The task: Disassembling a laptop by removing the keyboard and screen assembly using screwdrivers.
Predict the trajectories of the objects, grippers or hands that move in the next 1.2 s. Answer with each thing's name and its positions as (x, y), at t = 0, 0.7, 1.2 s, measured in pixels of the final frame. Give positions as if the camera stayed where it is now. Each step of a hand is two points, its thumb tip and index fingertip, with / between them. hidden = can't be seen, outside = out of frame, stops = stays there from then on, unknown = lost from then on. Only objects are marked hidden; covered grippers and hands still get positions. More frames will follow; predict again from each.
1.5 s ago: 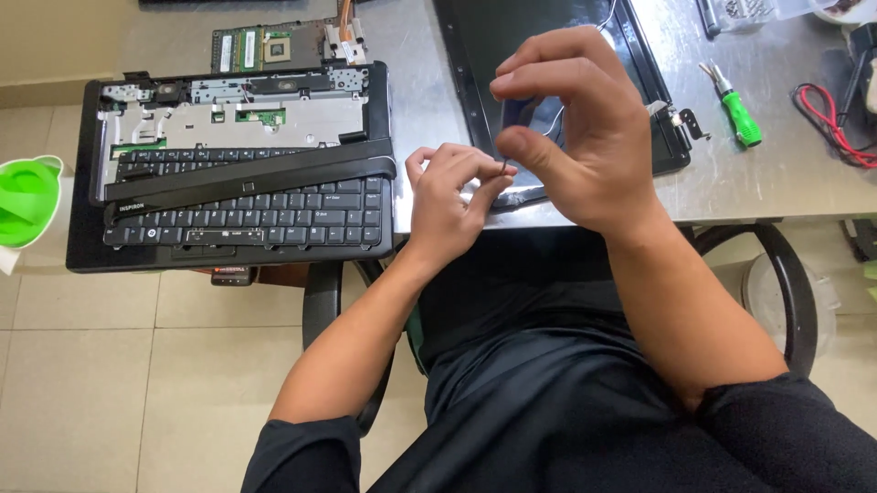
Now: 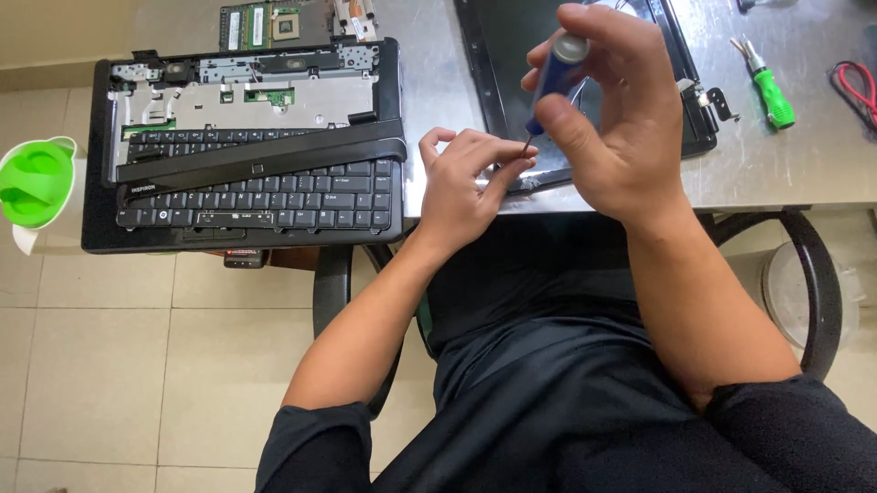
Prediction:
blue and silver screwdriver: (555, 79) (580, 82) (632, 73)
left hand: (528, 162)/(533, 153) (501, 153)/(521, 128) (527, 165)/(524, 164)
right hand: (542, 96)/(568, 20) (590, 67)/(632, 4) (666, 40)/outside

